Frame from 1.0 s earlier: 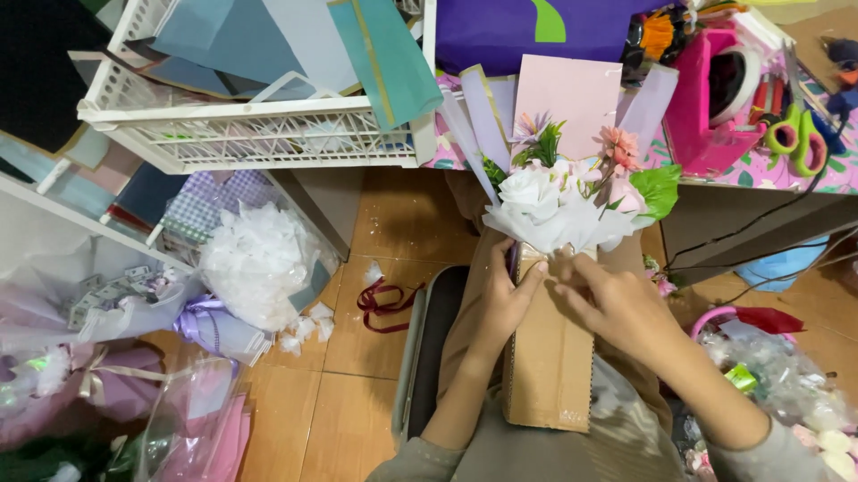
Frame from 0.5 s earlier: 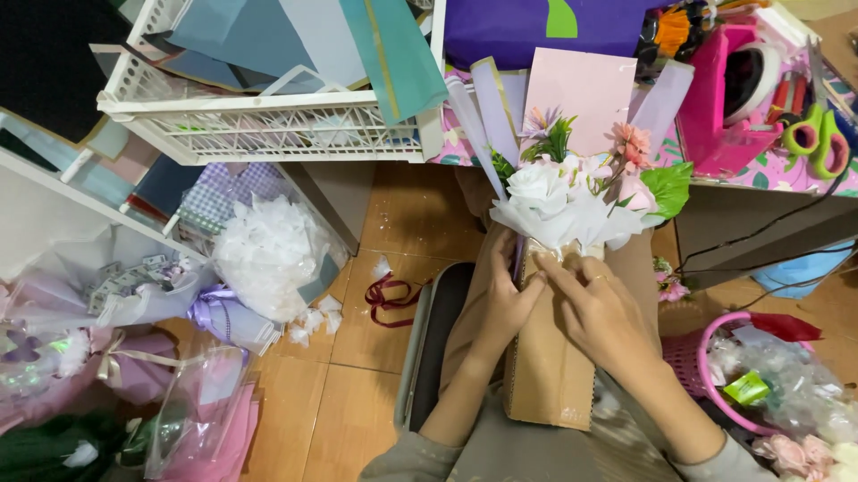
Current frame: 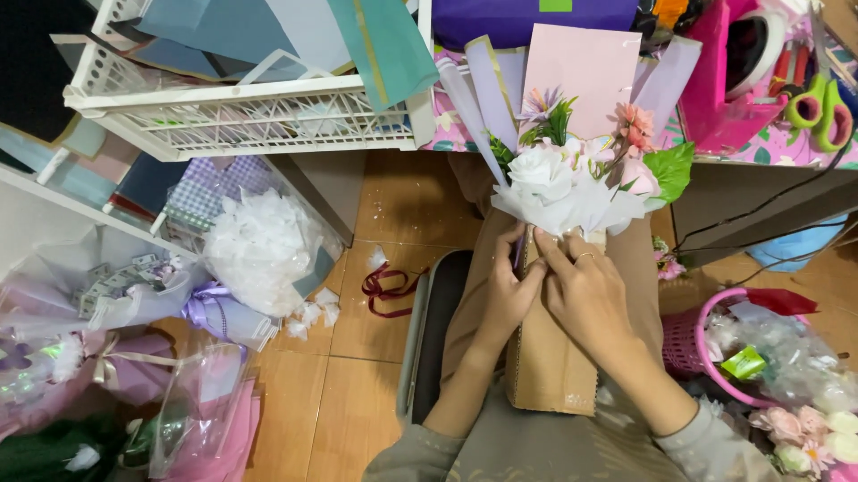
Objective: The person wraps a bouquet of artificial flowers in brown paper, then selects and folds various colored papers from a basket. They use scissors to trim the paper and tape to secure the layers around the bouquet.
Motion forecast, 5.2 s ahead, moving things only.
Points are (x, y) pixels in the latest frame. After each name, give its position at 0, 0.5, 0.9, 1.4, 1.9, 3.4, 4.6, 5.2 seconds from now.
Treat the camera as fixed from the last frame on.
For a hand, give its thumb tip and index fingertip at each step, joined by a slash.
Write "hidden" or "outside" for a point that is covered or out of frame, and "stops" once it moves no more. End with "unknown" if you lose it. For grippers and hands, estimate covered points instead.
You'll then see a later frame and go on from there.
artificial flower bouquet with pastel paper and brown cardboard base: (563, 214) (553, 211) (555, 211) (594, 214) (551, 185) (541, 199) stops
left hand: (545, 259)/(525, 227) (541, 259)/(518, 215) (539, 261)/(516, 212) (573, 278)/(534, 221) (594, 284)/(546, 227) (587, 282)/(575, 225) stops
right hand: (559, 267)/(538, 236) (556, 259)/(529, 231) (544, 262)/(522, 231) (585, 302)/(601, 266) (565, 272)/(564, 240) (786, 138)/(789, 120) (764, 130)/(764, 122) (754, 142)/(756, 146)

